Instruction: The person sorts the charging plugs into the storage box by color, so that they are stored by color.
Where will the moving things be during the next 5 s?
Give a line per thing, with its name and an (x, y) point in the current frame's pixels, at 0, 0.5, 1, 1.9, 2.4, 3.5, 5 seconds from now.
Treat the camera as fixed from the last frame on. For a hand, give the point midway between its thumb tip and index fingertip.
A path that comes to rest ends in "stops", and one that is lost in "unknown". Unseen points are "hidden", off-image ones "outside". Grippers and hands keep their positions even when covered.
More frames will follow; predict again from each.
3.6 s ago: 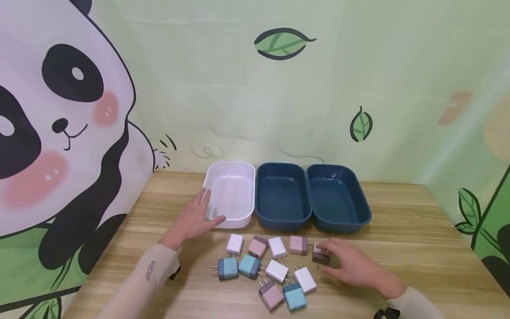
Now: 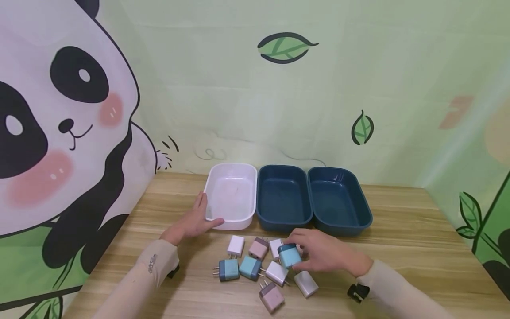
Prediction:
blue charging plug: (290, 255) (281, 240) (275, 228) (262, 216) (259, 209) (247, 200) (244, 194)
right hand: (282, 248) (275, 235) (269, 224) (257, 212) (253, 207) (243, 197) (241, 191)

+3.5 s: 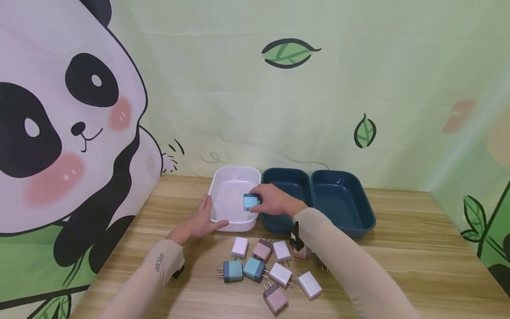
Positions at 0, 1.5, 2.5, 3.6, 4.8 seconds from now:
blue charging plug: (251, 202) (248, 196) (230, 201) stops
right hand: (247, 199) (245, 194) (248, 208) (252, 256) (247, 262)

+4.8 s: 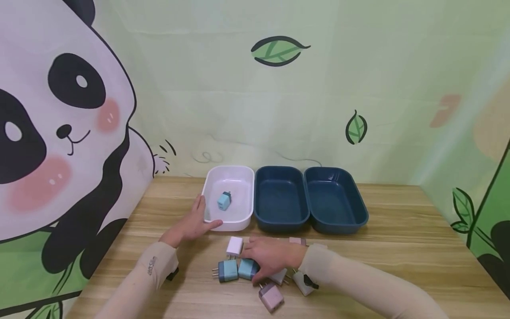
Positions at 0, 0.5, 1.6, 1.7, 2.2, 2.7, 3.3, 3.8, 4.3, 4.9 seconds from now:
blue charging plug: (249, 269) (249, 271) (262, 244) (263, 241) (261, 225) (256, 213) (247, 205) (245, 201) stops
right hand: (243, 261) (245, 260) (257, 238) (257, 234) (256, 219) (252, 208) (244, 199) (243, 196) (241, 193) (242, 192)

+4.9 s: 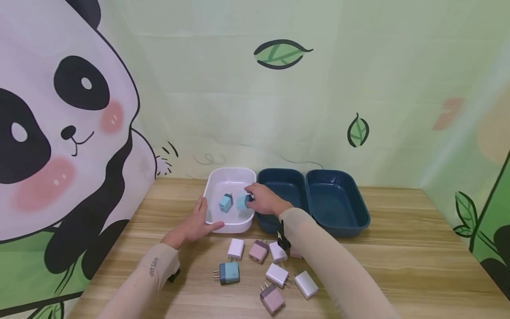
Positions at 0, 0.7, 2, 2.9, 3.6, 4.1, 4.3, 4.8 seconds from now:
blue charging plug: (244, 203) (226, 216) stops
right hand: (243, 194) (251, 200) (241, 254) (230, 264) (228, 266) (229, 269) (230, 270) (233, 267)

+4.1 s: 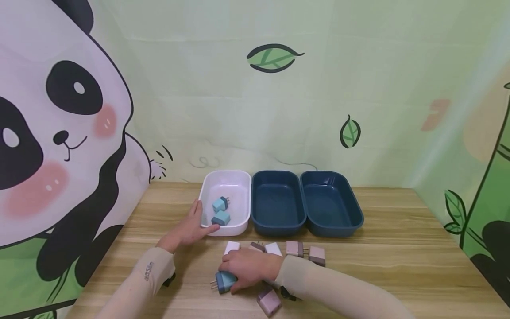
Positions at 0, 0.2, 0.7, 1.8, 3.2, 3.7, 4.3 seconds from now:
blue charging plug: (226, 282) (226, 283) (229, 278) (240, 259) (250, 218) (246, 209) (239, 207)
right hand: (225, 272) (226, 273) (229, 269) (237, 251) (246, 214) (241, 207) (236, 205)

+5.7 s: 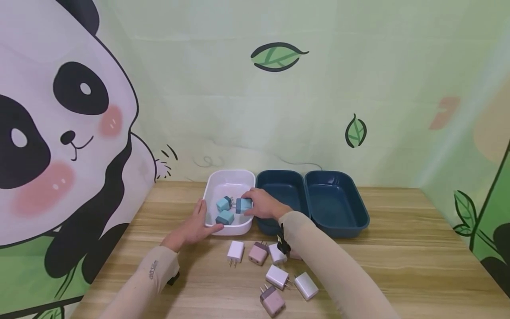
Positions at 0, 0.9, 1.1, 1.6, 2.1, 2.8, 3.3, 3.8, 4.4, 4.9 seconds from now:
blue charging plug: (244, 206) (240, 219) stops
white charging plug: (236, 251) (236, 251) (236, 251) (236, 251) (236, 251) (236, 251) (236, 252) (236, 251) (241, 246) (250, 222)
right hand: (240, 202) (258, 205) (262, 207) (281, 212) (291, 210) stops

